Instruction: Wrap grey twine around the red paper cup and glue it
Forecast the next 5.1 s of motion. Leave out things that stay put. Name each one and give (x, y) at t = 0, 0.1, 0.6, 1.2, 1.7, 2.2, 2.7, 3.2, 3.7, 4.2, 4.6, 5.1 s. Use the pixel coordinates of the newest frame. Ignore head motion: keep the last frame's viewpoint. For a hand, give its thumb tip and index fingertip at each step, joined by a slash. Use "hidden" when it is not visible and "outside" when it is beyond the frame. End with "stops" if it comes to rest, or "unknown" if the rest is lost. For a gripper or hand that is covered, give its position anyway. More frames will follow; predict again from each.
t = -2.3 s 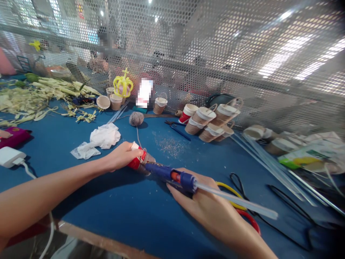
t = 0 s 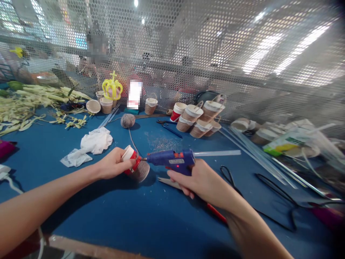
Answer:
red paper cup partly wrapped in grey twine: (135, 164) (135, 164) (136, 164) (137, 163) (138, 164) (141, 170) stops
blue hot glue gun: (174, 160) (174, 161) (175, 159) (174, 137) (174, 142) stops
left hand: (137, 162)/(136, 170) (137, 162)/(137, 170) (137, 160)/(134, 169) (137, 163)/(129, 171) (138, 165)/(130, 174) (141, 166)/(133, 175) (141, 162)/(138, 168) (141, 165)/(139, 169) (141, 170)/(137, 172) (141, 174)/(137, 176) (140, 176)/(134, 179) (138, 176)/(132, 180)
right hand: (167, 172)/(182, 188) (167, 173)/(183, 190) (167, 171)/(184, 188) (171, 139)/(174, 147) (149, 140)/(149, 153) (142, 144)/(140, 154) (146, 145)/(146, 147) (151, 141)/(154, 143) (150, 142)/(153, 145) (147, 146)/(149, 149) (145, 148)/(147, 152) (143, 150)/(146, 153)

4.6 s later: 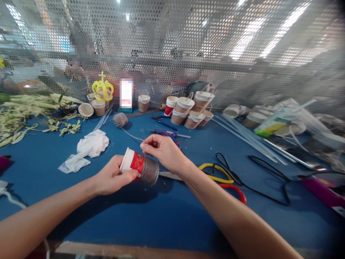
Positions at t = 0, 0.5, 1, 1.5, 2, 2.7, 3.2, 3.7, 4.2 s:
red paper cup partly wrapped in grey twine: (140, 167) (139, 166) (139, 166) (139, 166) (136, 159) (137, 156) (137, 156) (136, 157) (133, 157)
left hand: (137, 173)/(132, 177) (136, 173)/(131, 177) (138, 171)/(134, 172) (138, 175)/(135, 170) (135, 164)/(136, 160) (138, 165)/(140, 159) (138, 168)/(138, 167) (139, 166)/(137, 166) (129, 143)/(134, 150)
right hand: (140, 145)/(142, 148) (139, 147)/(142, 150) (139, 147)/(141, 150) (138, 148)/(141, 150) (147, 133)/(145, 142) (147, 151)/(143, 153) (147, 156)/(145, 150) (145, 159)/(145, 149) (145, 168)/(142, 151)

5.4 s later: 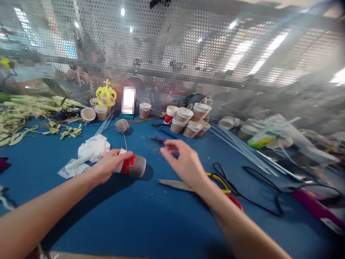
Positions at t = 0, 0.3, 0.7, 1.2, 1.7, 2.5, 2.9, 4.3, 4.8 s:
blue hot glue gun: (163, 142) (168, 144) (180, 144) (166, 169) (164, 171) (160, 180) (161, 177) (163, 176) (164, 174)
left hand: (136, 152)/(134, 158) (138, 151)/(137, 158) (136, 150)/(136, 157) (133, 151)/(134, 157) (131, 151)/(128, 160) (132, 150)/(129, 159) (132, 151)/(130, 160) (133, 153)/(128, 164) (133, 157)/(134, 166)
right hand: (162, 151)/(164, 146) (168, 145)/(170, 144) (170, 151)/(171, 156) (159, 174)/(164, 180) (158, 177)/(161, 181) (159, 183)/(159, 186) (160, 181)/(159, 184) (161, 183)/(162, 185) (159, 179)/(166, 185)

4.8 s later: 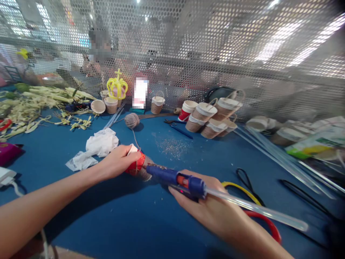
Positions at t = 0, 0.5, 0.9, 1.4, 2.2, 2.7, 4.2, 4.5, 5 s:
blue hot glue gun: (178, 181) (179, 181) (182, 174) (183, 175) (182, 172) (173, 187) (183, 165) (180, 177) (170, 191)
right hand: (172, 185)/(180, 194) (173, 186)/(175, 190) (175, 181)/(180, 191) (176, 182)/(181, 193) (176, 182)/(182, 193) (174, 192)/(177, 200) (175, 176)/(188, 191) (175, 184)/(178, 192) (171, 195)/(171, 201)

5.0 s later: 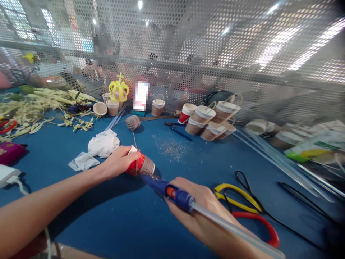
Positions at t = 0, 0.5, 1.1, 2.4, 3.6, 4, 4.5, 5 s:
red paper cup partly wrapped in grey twine: (140, 163) (141, 164) (145, 167) (148, 170) (153, 178) (154, 178) (153, 178) (151, 167)
blue hot glue gun: (170, 191) (190, 161) (186, 139) hidden hidden (186, 147) stops
ball of grey twine: (133, 122) (133, 122) (133, 122) (137, 125) (141, 127) stops
left hand: (143, 154)/(140, 163) (142, 155)/(139, 164) (147, 160)/(137, 169) (151, 160)/(150, 162) (151, 177)/(153, 175) (150, 180)/(150, 183) (149, 182)/(147, 190) (148, 174)/(148, 174)
right hand: (171, 195)/(171, 201) (179, 171)/(180, 176) (179, 141)/(177, 142) (167, 136)/(163, 141) (157, 140)/(159, 151) (152, 146)/(155, 155) (149, 152)/(152, 161) (163, 135)/(155, 151)

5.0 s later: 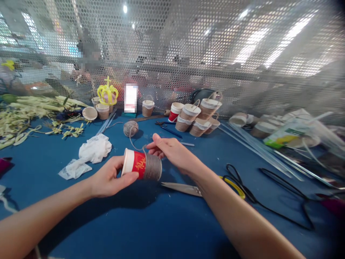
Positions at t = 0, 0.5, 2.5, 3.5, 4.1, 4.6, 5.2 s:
red paper cup partly wrapped in grey twine: (142, 166) (137, 167) (133, 168) (131, 167) (131, 166) (131, 166) (133, 168)
blue hot glue gun: (171, 144) (171, 144) (184, 149) (166, 181) (164, 186) (164, 188) (168, 184)
left hand: (139, 174)/(140, 174) (140, 161)/(140, 165) (135, 159)/(133, 167) (135, 156)/(135, 164) (135, 155)/(133, 164) (135, 156)/(132, 165) (137, 160)/(131, 171)
right hand: (151, 135)/(146, 151) (139, 174)/(139, 158) (174, 161)/(177, 165) (166, 187)/(161, 184) (167, 190)/(159, 185) (169, 193)/(159, 187) (168, 189)/(164, 187)

